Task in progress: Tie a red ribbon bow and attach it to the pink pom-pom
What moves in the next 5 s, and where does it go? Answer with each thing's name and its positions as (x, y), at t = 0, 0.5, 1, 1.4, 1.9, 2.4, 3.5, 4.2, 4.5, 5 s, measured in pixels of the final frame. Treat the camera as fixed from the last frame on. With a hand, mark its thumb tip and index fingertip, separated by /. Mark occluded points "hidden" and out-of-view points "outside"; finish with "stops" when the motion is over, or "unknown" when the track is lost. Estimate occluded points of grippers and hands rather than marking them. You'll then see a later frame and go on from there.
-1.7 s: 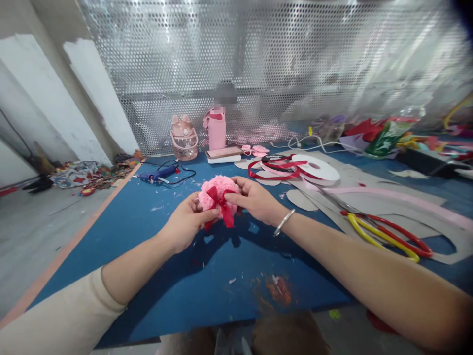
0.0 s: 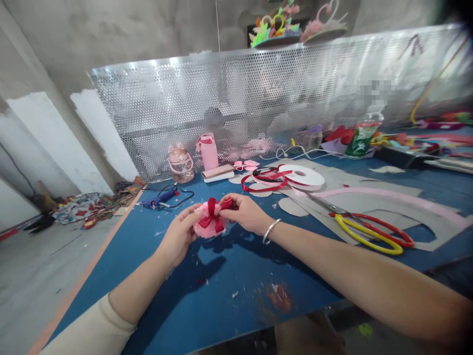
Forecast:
pink pom-pom with red ribbon bow: (210, 219) (212, 231) (211, 232) (203, 224) (203, 226) (200, 224) (207, 231) (208, 232) (208, 232) (211, 234)
scissors with red and yellow handles: (355, 224) (355, 224) (355, 224) (355, 224) (346, 222) (314, 216) (232, 246) (234, 249) (229, 256) (228, 259)
left hand: (207, 212)/(208, 207) (220, 222)/(219, 221) (221, 224)/(217, 219) (211, 218)/(210, 213) (210, 216)/(209, 210) (206, 214)/(206, 209) (214, 223)/(213, 216) (214, 224)/(213, 216) (216, 226)/(216, 219) (219, 228)/(219, 221)
right hand: (217, 214)/(220, 208) (216, 209)/(220, 211) (219, 202)/(223, 209) (283, 195)/(288, 198) (348, 224)/(339, 215) (293, 215)/(298, 209) (219, 244)/(228, 233) (222, 250)/(232, 237) (223, 260)/(232, 239) (221, 258)/(231, 239)

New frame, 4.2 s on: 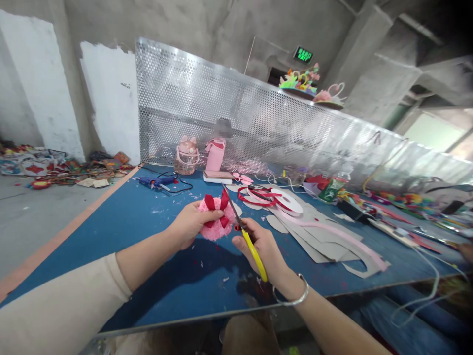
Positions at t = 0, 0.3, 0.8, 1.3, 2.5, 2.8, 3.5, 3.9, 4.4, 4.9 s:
pink pom-pom with red ribbon bow: (217, 219) (217, 220) (218, 222) (217, 223) (216, 222) (225, 205) (226, 215) (226, 215) (221, 211) (220, 215)
scissors with red and yellow handles: (246, 236) (250, 236) (250, 238) (253, 239) (306, 237) stops
left hand: (226, 213)/(223, 208) (228, 215)/(224, 211) (229, 218)/(226, 214) (228, 220)/(225, 215) (223, 215)/(215, 204) (213, 194)/(215, 201) (213, 205)/(208, 199) (219, 216)/(221, 219) (228, 216)/(220, 214) (224, 218)/(211, 204)
right hand: (230, 236)/(233, 230) (239, 240)/(236, 231) (236, 239)/(236, 231) (235, 230)/(244, 240) (237, 236)/(226, 230) (222, 218)/(221, 221) (231, 221)/(230, 215) (227, 227)/(226, 216) (229, 215)/(229, 213) (231, 211)/(231, 216)

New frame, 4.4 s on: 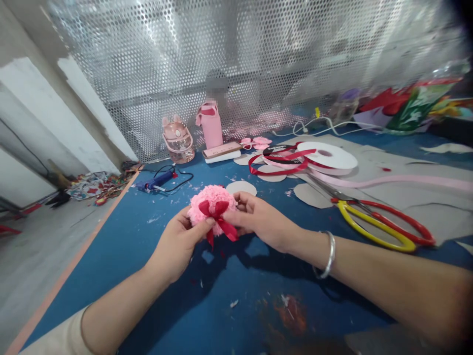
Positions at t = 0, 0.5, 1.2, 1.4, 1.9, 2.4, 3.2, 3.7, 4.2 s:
pink pom-pom with red ribbon bow: (213, 211) (216, 214) (218, 201) (219, 198) (218, 200) (211, 208) (198, 205) (194, 200) (213, 205)
left hand: (220, 218)/(214, 214) (218, 220)/(205, 199) (216, 221)/(200, 192) (207, 207)/(198, 201) (212, 210)/(204, 220) (213, 212)/(209, 213) (211, 206)/(206, 212) (204, 200)/(198, 203) (197, 198)/(201, 193)
right hand: (222, 215)/(227, 209) (226, 208)/(232, 211) (229, 196)/(234, 199) (229, 195)/(236, 196) (229, 197)/(236, 198) (219, 203)/(232, 216) (214, 214)/(221, 223) (217, 212)/(222, 217) (221, 209)/(226, 205)

